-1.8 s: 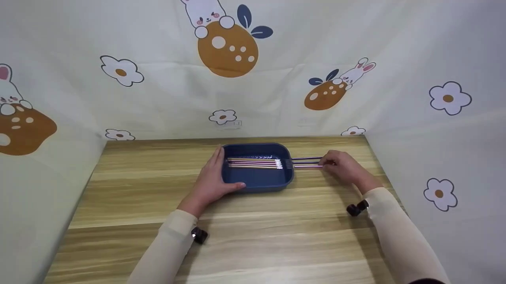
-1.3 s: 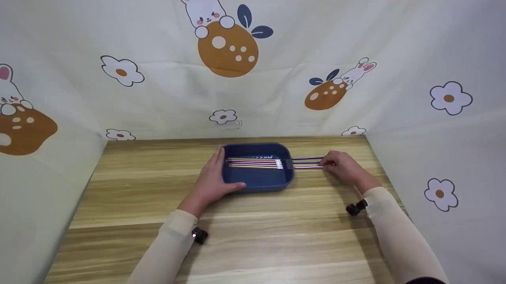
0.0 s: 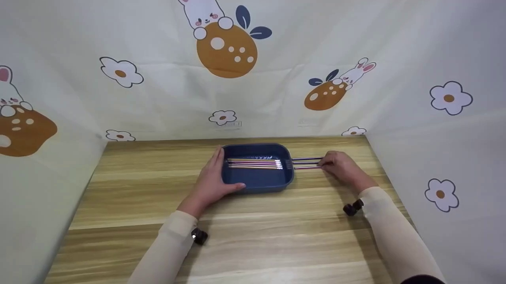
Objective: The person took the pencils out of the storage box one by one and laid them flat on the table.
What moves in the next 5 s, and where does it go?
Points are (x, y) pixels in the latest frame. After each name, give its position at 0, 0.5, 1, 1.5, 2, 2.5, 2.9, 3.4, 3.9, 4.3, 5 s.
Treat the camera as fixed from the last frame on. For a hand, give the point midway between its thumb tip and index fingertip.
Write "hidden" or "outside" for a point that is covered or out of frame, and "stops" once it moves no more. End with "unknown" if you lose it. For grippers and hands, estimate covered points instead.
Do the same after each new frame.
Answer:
right hand: (317, 169) (317, 169) (314, 167) (292, 161) (264, 164) (253, 168) stops

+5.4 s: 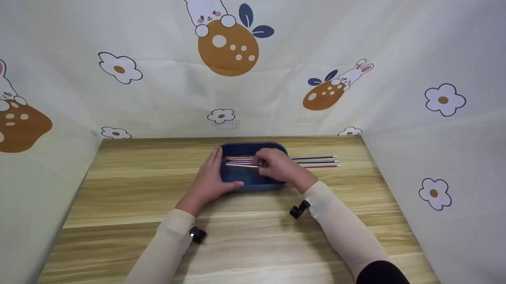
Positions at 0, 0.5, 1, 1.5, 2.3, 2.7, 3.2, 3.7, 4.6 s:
yellow pencil: (255, 166) (264, 167) (277, 169) (290, 169) (310, 169) (317, 169) (321, 168) (321, 170) (318, 171)
right hand: (256, 170) (265, 170) (279, 173) (291, 173) (310, 172) (316, 172) (323, 171) (323, 172) (318, 173)

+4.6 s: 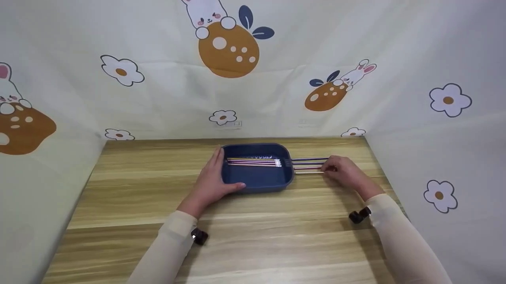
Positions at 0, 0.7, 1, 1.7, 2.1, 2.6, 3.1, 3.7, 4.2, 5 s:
right hand: (320, 174) (319, 175) (318, 175) (317, 172) (308, 169) (283, 164) (261, 164) (252, 167) stops

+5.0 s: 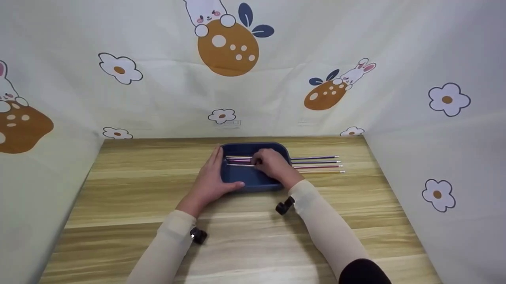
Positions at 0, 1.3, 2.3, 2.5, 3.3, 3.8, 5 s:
yellow pencil: (255, 166) (261, 168) (300, 171) (306, 172) (321, 171) (322, 173) (321, 176)
right hand: (251, 168) (262, 170) (300, 174) (305, 175) (322, 174) (322, 175) (317, 179)

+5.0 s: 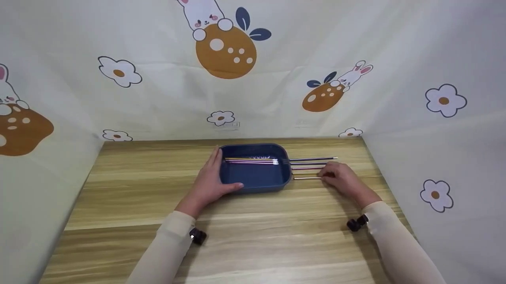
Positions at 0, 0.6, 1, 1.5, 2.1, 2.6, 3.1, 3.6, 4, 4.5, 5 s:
right hand: (316, 180) (315, 180) (312, 179) (289, 164) (258, 165) (252, 166) (251, 166) stops

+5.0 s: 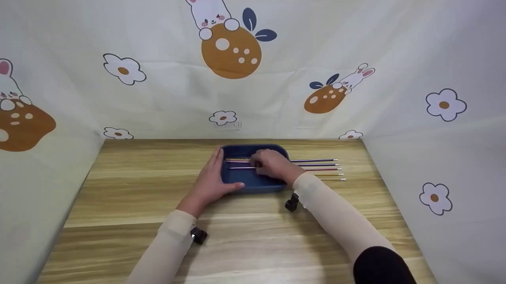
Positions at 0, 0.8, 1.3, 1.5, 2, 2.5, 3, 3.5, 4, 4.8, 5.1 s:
pink pencil: (255, 168) (255, 166) (260, 166) (266, 167) (278, 168) (293, 169) (311, 170) (321, 175) (324, 178) (325, 184) (324, 184)
right hand: (252, 171) (253, 169) (260, 169) (266, 169) (279, 171) (293, 173) (309, 174) (320, 178) (323, 181) (321, 187) (320, 187)

